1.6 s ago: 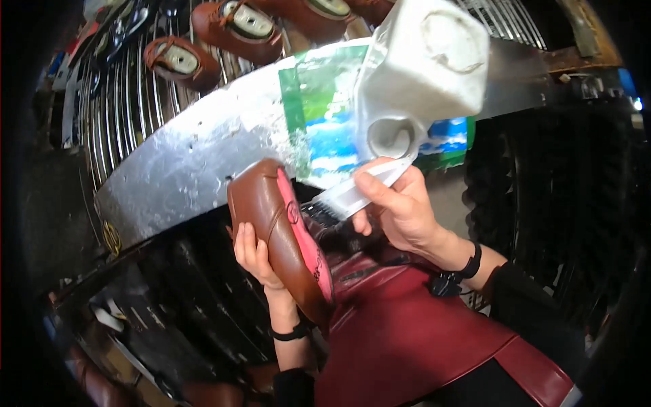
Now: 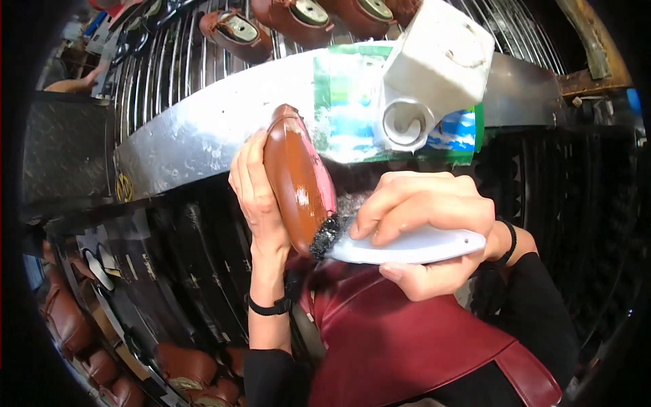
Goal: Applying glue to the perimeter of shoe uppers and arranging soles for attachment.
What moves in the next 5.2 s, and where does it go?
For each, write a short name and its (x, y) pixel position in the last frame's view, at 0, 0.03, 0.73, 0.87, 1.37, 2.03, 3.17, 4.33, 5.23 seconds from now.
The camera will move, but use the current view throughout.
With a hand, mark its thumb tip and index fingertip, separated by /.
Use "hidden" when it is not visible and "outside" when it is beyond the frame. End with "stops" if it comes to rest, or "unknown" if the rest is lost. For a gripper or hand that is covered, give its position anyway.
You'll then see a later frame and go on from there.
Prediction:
white-handled glue brush: (397, 245) (398, 240) (437, 142) (428, 138) (394, 141) (376, 238) (347, 166) (417, 144) (408, 145)
brown leather shoe with pink underside: (299, 183) (298, 180) (255, 135) (295, 168) (332, 209) (302, 200) (240, 137) hidden (228, 37)
left hand: (287, 164)/(262, 131) (287, 162)/(261, 127) (251, 186)/(224, 144) (270, 214)/(254, 177) (291, 242)/(281, 204) (258, 195)/(272, 174) (213, 149)/(205, 127) (237, 367)/(246, 357) (229, 215)/(218, 199)
right hand: (385, 260)/(380, 235) (388, 256)/(381, 231) (436, 135)/(434, 134) (420, 131)/(423, 131) (405, 122)/(397, 133) (373, 261)/(371, 248) (373, 143)/(359, 151) (424, 128)/(415, 131) (429, 130)/(415, 138)

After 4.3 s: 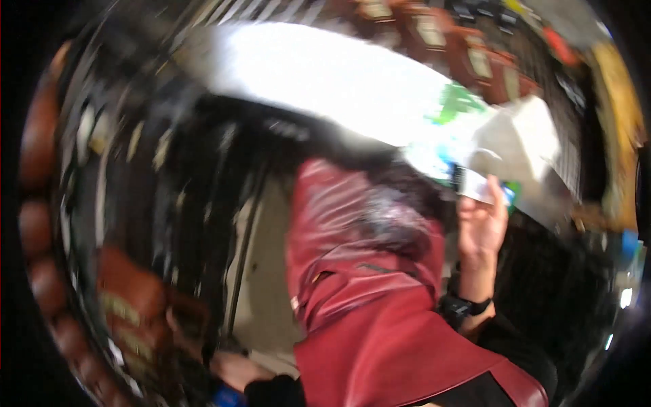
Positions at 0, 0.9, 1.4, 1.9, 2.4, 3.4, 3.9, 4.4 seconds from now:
white-handled glue brush: (475, 185) (471, 182) (416, 171) (412, 152) (416, 156) (421, 208) (452, 198) (502, 215)
brown leather shoe with pink underside: hidden (353, 192) (356, 172) (361, 174) (361, 177) (369, 176) (384, 186) (391, 150)
left hand: (177, 328)/(190, 321) (301, 157)/(290, 136) (331, 183)/(333, 175) (333, 175)/(337, 167) (335, 177)/(335, 168) (341, 171)/(341, 158) (352, 169)/(356, 145) (352, 135)/(363, 98)
right hand: (488, 175)/(477, 175) (489, 179)/(476, 180) (416, 162)/(409, 165) (420, 144)/(411, 149) (416, 150)/(408, 156) (417, 217)/(412, 208) (453, 201)/(443, 196) (491, 232)/(493, 206)

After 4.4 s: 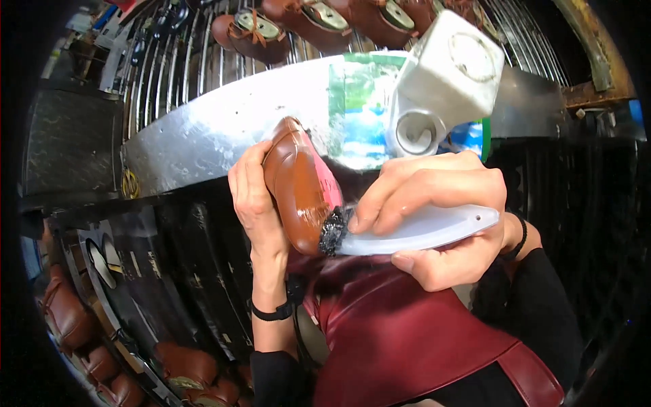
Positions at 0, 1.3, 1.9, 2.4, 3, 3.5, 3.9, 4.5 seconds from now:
white-handled glue brush: (409, 230) (412, 163) (398, 238) (434, 210) (383, 156) (419, 142) (422, 155) (439, 140)
brown leather shoe with pink underside: (301, 187) (335, 216) (315, 200) (296, 179) (256, 124) (208, 48) (238, 44) (238, 44)
left hand: (282, 175)/(269, 143) (306, 247)/(297, 206) (271, 201)/(283, 180) (310, 201)/(287, 179) (223, 121)/(219, 106) (218, 44)/(195, 59) (258, 362)/(252, 374) (259, 292)/(234, 285)
right hand: (401, 251)/(386, 229) (420, 149)/(413, 160) (393, 246)/(393, 239) (432, 234)/(396, 213) (411, 141)/(400, 150) (436, 126)/(426, 136) (437, 139)/(423, 141) (430, 135)/(431, 134)

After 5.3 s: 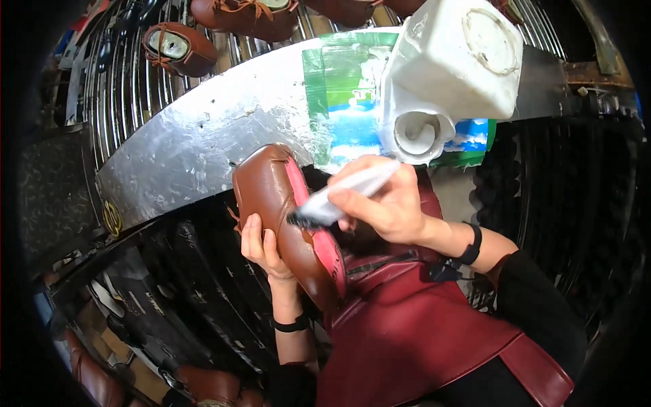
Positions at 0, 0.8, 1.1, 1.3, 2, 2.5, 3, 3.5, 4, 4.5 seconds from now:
white-handled glue brush: (341, 194) (391, 322) (388, 272) (408, 311) (388, 140) (433, 162) (407, 230) (407, 294) (443, 301) (323, 160)
brown leather shoe with pink underside: (288, 224) (296, 236) (301, 233) (293, 225) (213, 121) (324, 225) (330, 248) (307, 244) (275, 209) (267, 223)
left hand: (287, 224)/(268, 227) (286, 214)/(260, 209) (291, 209)/(258, 196) (281, 200)/(246, 180) (246, 164)/(193, 116) (292, 258)/(274, 222) (279, 272)/(277, 225) (253, 245)/(261, 212) (225, 212)/(248, 189) (232, 220)/(238, 186)
right hand: (335, 192)/(331, 188) (385, 327)/(376, 323) (379, 279)/(376, 270) (393, 326)/(389, 311) (380, 139)/(380, 127) (450, 139)/(442, 147) (401, 227)/(400, 228) (391, 308)/(394, 296) (415, 330)/(393, 317) (347, 112)/(341, 120)

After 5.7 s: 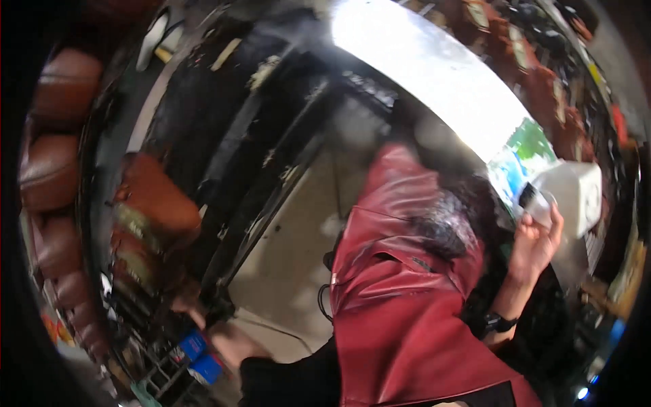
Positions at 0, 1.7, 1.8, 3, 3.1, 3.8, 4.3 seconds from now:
white-handled glue brush: (536, 206) (507, 129) (508, 130) (562, 249) (567, 243) (543, 220) (551, 197)
brown leather shoe with pink underside: hidden (451, 175) (451, 175) (479, 168) (482, 162) (470, 135) (475, 202)
left hand: (239, 337)/(229, 344) (427, 178)/(438, 169) (428, 177)/(439, 168) (462, 145)/(484, 117) (465, 141)/(487, 113) (436, 138)/(431, 97) (440, 201)/(440, 163)
right hand: (558, 204)/(548, 195) (507, 125)/(499, 128) (508, 124)/(501, 128) (551, 256)/(562, 237) (556, 251)/(567, 231) (545, 213)/(541, 212) (561, 197)/(552, 197)

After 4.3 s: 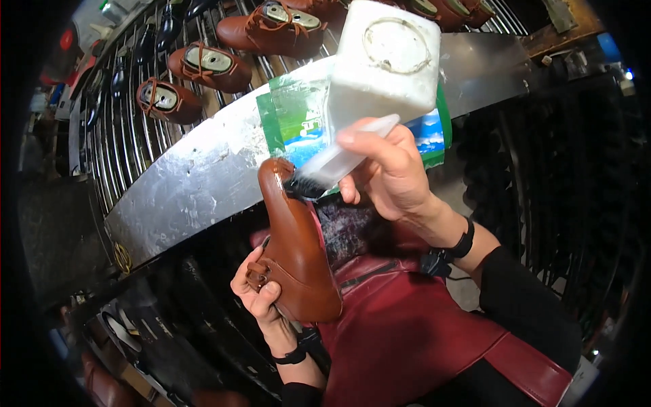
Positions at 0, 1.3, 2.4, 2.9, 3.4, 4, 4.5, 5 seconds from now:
white-handled glue brush: (339, 158) (349, 280) (343, 170) (350, 153) (366, 174) (376, 164) (313, 218) (261, 169)
brown leather shoe with pink underside: (296, 246) (252, 241) (143, 128) (145, 120) stops
brown leather shoe with pink underside: hidden hidden hidden hidden hidden (211, 311) (261, 249) (261, 253)
left hand: (271, 284)/(256, 244) (235, 257)/(240, 223) (132, 115)/(124, 118) (260, 359)/(260, 364) (224, 267)/(216, 275) (252, 233)/(227, 238) (264, 248)/(246, 253) (262, 248)/(245, 252)
right hand: (353, 135)/(345, 149) (347, 301)/(306, 295) (350, 153)/(349, 159) (359, 134)/(346, 134) (377, 158)/(369, 159) (366, 162)/(369, 158) (317, 209)/(313, 208) (255, 165)/(258, 170)

